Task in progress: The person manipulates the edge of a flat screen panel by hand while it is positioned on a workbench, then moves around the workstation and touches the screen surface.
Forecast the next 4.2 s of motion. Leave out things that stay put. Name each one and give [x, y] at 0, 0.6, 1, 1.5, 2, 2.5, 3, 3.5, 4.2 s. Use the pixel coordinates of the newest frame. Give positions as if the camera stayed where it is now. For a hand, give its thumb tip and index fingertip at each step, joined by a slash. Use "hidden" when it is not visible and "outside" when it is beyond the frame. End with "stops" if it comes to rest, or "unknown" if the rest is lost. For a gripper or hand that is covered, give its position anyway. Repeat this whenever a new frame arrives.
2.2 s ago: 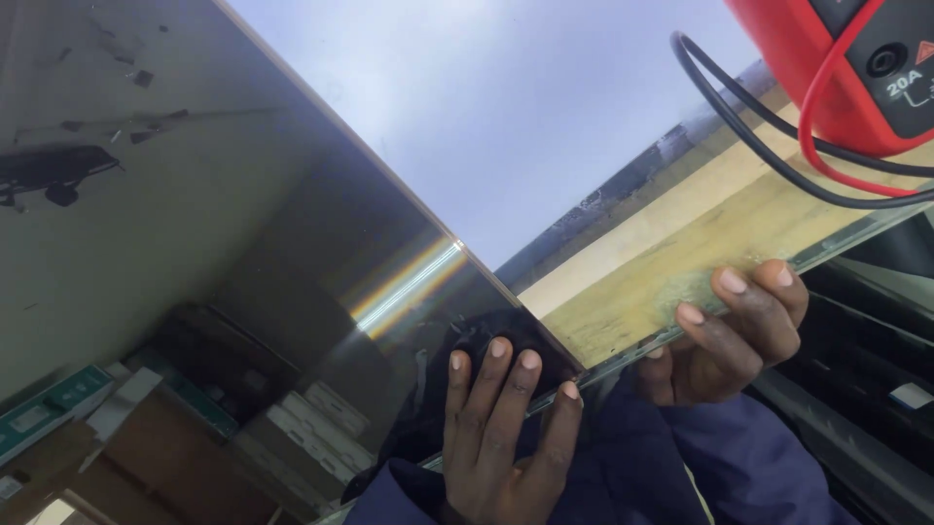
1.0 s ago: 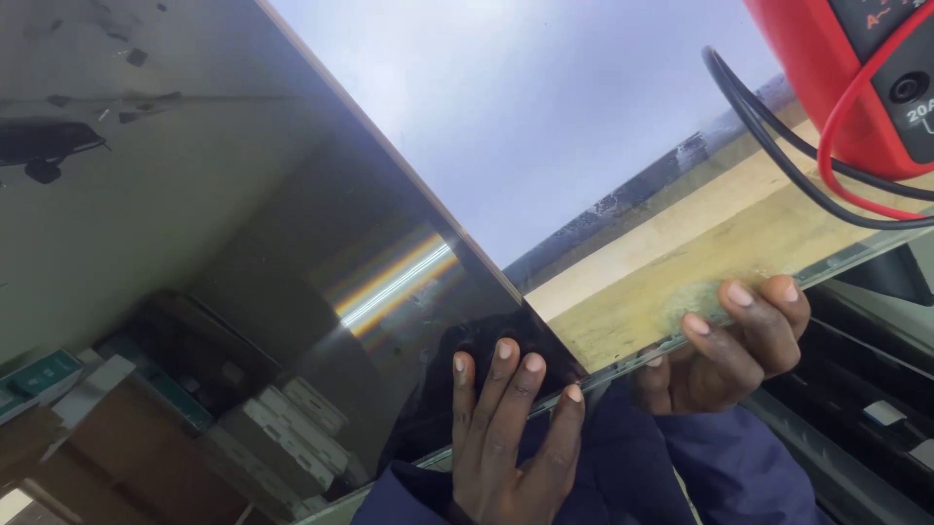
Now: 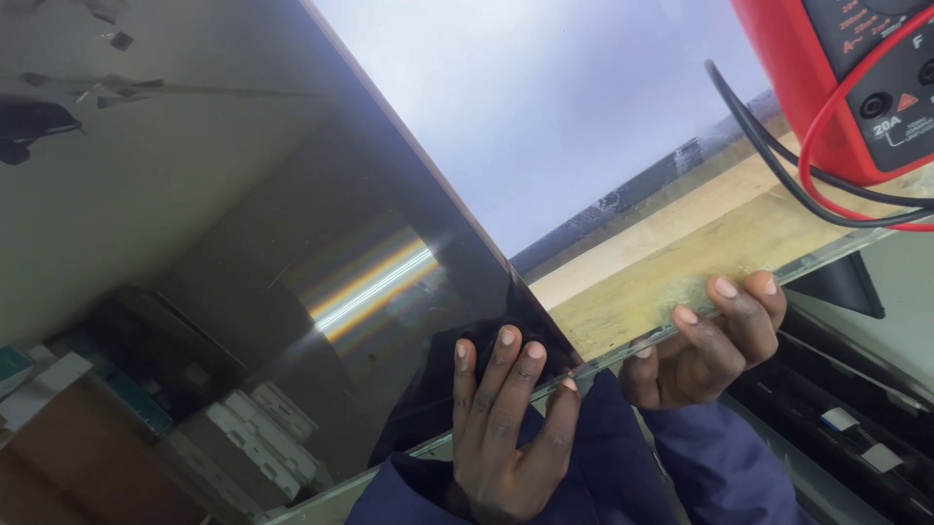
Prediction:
left hand: [570, 380]/[574, 390] [573, 383]/[605, 393] [574, 372]/[623, 387] [583, 379]/[614, 392] [569, 373]/[623, 382] [557, 368]/[582, 415] outside outside outside
right hand: [650, 353]/[678, 312] [643, 350]/[675, 316] [650, 370]/[648, 341] [646, 374]/[633, 357] [641, 374]/[631, 356] [627, 329]/[648, 289] outside unknown

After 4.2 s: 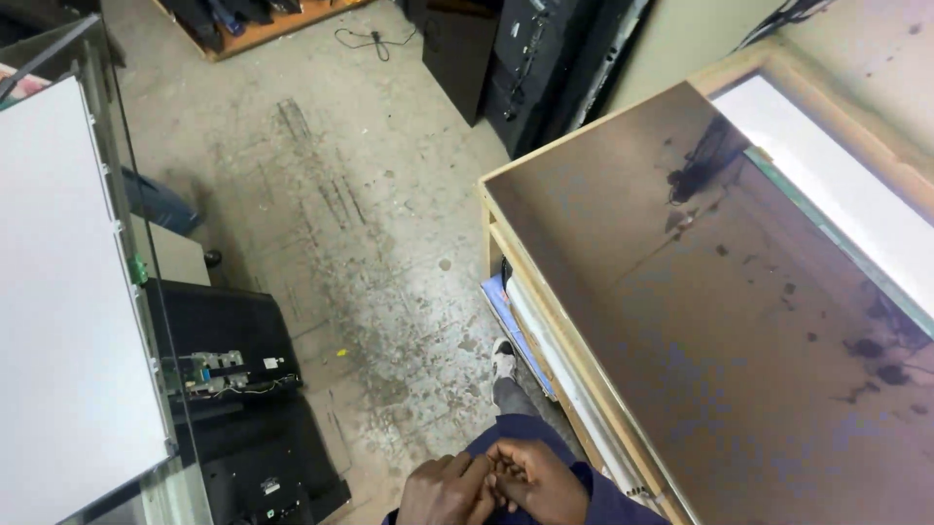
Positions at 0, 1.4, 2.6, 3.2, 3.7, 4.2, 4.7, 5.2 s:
left hand: [484, 479]/[478, 480] [492, 150]/[491, 151] stops
right hand: [481, 468]/[487, 478] [538, 188]/[549, 183] [540, 194]/[551, 188] [541, 196]/[551, 190] [541, 198]/[552, 191] stops

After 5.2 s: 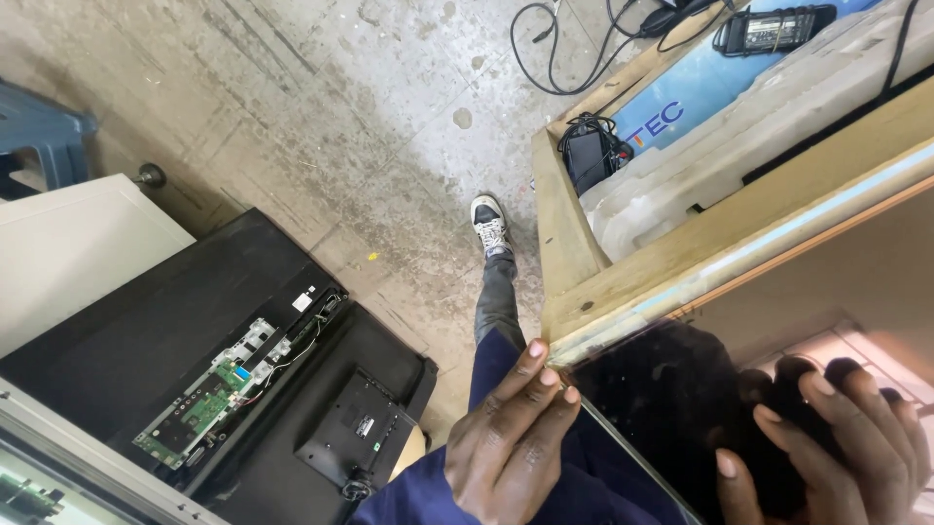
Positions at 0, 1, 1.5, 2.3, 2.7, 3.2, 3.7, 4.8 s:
left hand: [570, 382]/[579, 392] [569, 395]/[560, 393] [574, 380]/[569, 392] [563, 421]/[559, 421] [580, 390]/[559, 384] [585, 408]/[562, 394] stops

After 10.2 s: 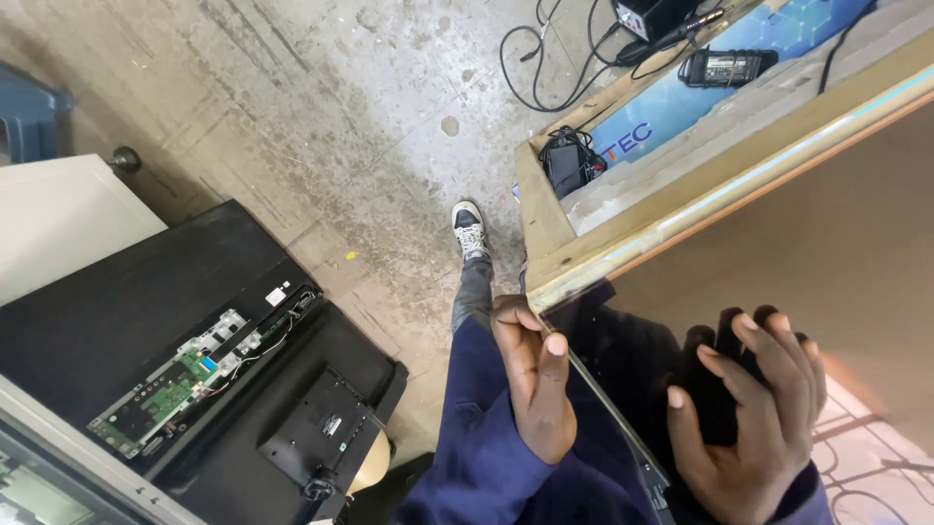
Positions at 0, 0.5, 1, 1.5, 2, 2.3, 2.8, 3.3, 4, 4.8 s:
left hand: [555, 338]/[541, 335] [540, 350]/[525, 347] [516, 368]/[513, 332] [513, 358]/[543, 321] [514, 365]/[544, 329] [514, 371]/[545, 335] [515, 367]/[545, 330] [517, 382]/[549, 341] [518, 380]/[551, 340] [506, 361]/[537, 325]
right hand: [682, 387]/[703, 360] [681, 454]/[714, 426] [602, 498]/[604, 448] [556, 446]/[534, 411] [558, 475]/[535, 441] [558, 463]/[531, 428] [563, 465]/[540, 433] [568, 470]/[546, 442] [567, 467]/[545, 436] [557, 468]/[535, 475]

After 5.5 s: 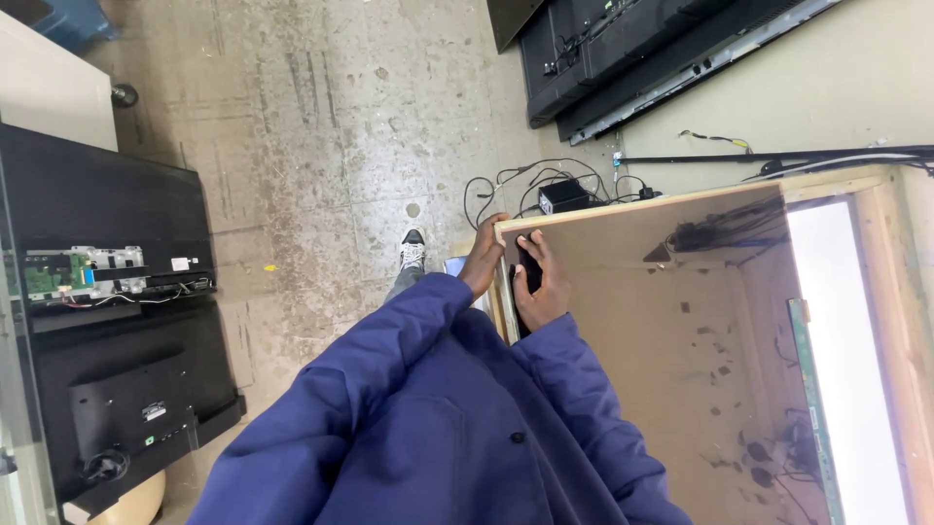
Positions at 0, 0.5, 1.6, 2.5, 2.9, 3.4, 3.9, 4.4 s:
left hand: [500, 244]/[507, 213] [508, 239]/[507, 210] [505, 251]/[506, 212] [503, 252]/[506, 214] [509, 248]/[509, 214] [497, 228]/[507, 221] [518, 236]/[511, 221] [514, 218]/[515, 214]
right hand: [521, 267]/[537, 233] [524, 266]/[543, 230] [527, 265]/[547, 231] [526, 266]/[547, 231] [527, 265]/[548, 230] [526, 265]/[548, 232] [530, 263]/[552, 230] [532, 263]/[556, 229]

